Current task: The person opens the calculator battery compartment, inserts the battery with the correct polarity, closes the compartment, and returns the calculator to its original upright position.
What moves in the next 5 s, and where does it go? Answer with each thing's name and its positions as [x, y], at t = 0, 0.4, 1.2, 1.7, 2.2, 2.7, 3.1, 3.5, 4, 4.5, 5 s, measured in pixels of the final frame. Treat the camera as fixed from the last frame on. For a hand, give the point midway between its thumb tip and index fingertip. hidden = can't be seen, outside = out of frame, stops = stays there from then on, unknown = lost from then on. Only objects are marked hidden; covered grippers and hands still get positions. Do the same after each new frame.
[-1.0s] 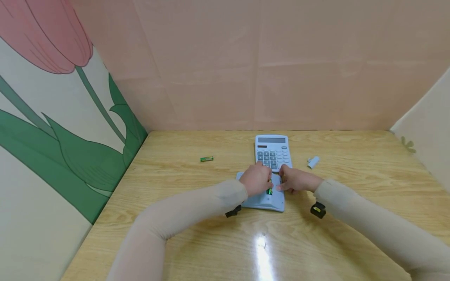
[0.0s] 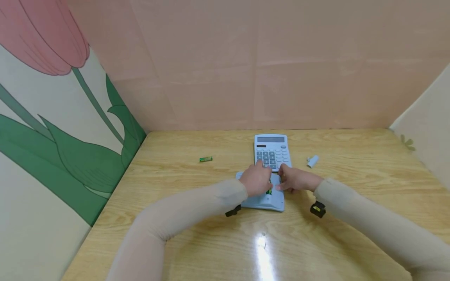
left hand: [280, 179] [275, 175] [246, 186] stops
right hand: [285, 182] [285, 182] [285, 182] [285, 183] [285, 183] [290, 175] [315, 146] [320, 156] stops

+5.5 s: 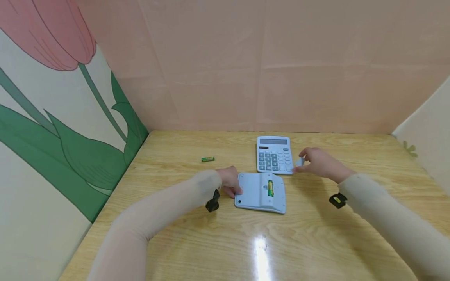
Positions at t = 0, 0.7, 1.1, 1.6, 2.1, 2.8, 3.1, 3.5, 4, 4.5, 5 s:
light blue battery cover: [300, 163] [277, 179] [273, 183] [273, 185] stops
right hand: [305, 164] [282, 181] [279, 185] [278, 187] unknown

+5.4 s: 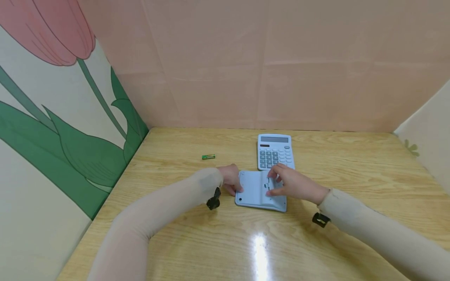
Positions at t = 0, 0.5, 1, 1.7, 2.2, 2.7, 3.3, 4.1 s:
right hand: [276, 187] [276, 187] [276, 187] [275, 187] [275, 187] [276, 185] [277, 178] [276, 178]

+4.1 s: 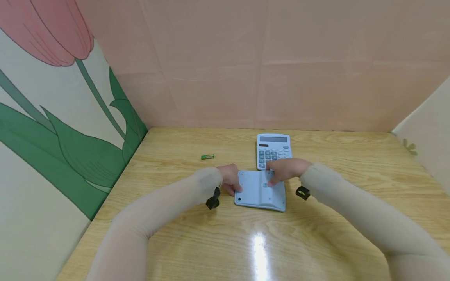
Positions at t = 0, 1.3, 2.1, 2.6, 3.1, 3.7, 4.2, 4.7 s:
left hand: [249, 188] [249, 187] [248, 188] [245, 192] [244, 196] stops
right hand: [275, 178] [285, 180] stops

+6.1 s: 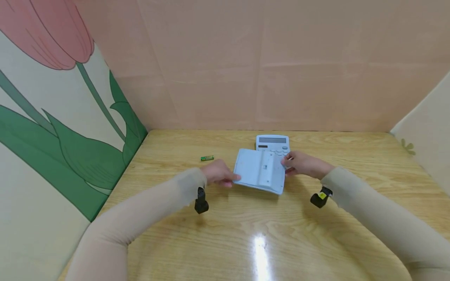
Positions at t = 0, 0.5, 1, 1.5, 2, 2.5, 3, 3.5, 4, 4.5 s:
light blue calculator: [259, 170] [257, 157] [255, 146] [256, 149] [257, 151] [259, 152] [260, 152] [259, 153] [252, 145] [241, 136]
left hand: [246, 181] [243, 166] [238, 151] [237, 147] [239, 151] [241, 155] [242, 155] [241, 156] [235, 151] [228, 148]
right hand: [290, 164] [292, 149] [291, 140] [293, 141] [293, 142] [293, 143] [295, 145] [294, 145] [290, 134] [276, 121]

